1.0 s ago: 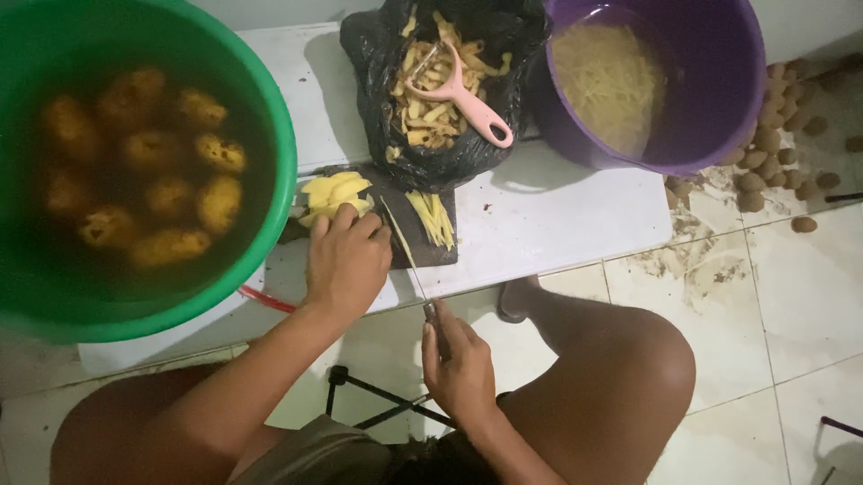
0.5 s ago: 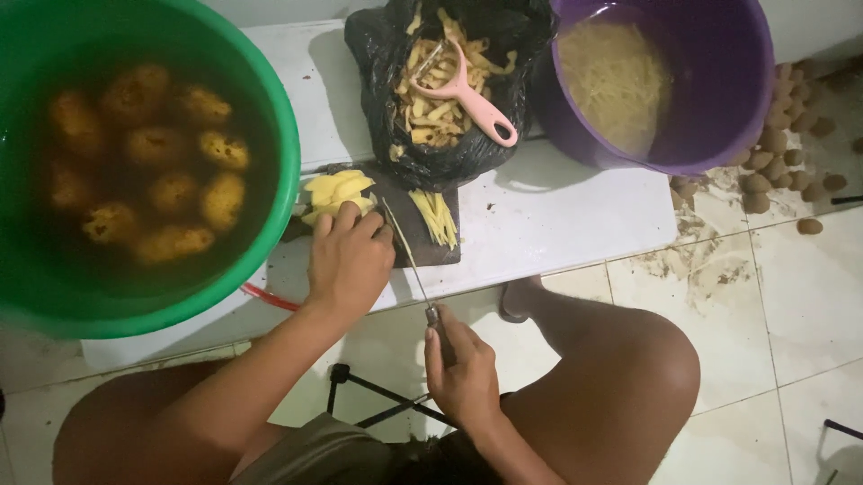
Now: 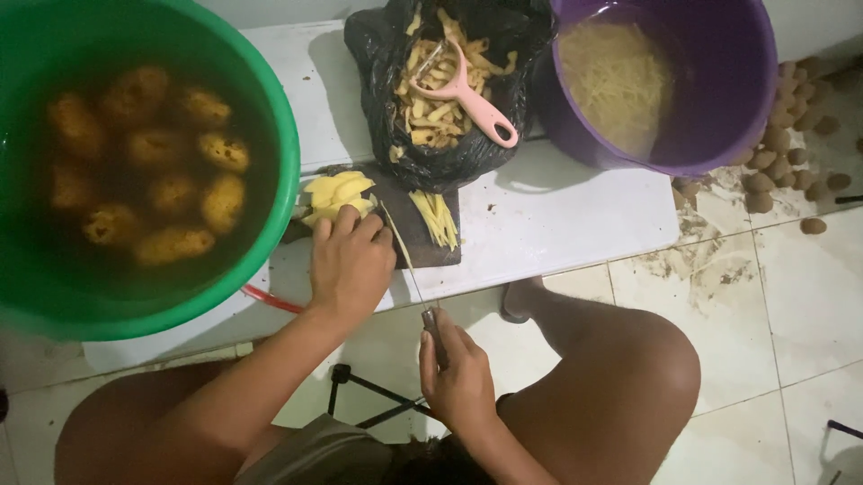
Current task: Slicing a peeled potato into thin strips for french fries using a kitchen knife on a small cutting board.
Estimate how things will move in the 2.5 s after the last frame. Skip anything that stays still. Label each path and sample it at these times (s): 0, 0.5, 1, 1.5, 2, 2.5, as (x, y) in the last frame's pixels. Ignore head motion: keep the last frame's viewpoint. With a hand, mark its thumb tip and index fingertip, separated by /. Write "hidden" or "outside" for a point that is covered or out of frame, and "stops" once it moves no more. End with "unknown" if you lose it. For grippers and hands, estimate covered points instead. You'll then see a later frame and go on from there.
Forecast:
kitchen knife: (419, 295) (427, 297) (432, 292) (422, 296) (419, 294) (455, 316)
right hand: (425, 339)/(431, 311) (434, 335)/(430, 311) (439, 330)/(442, 302) (430, 337)/(431, 311) (425, 336)/(430, 305) (464, 362)/(470, 330)

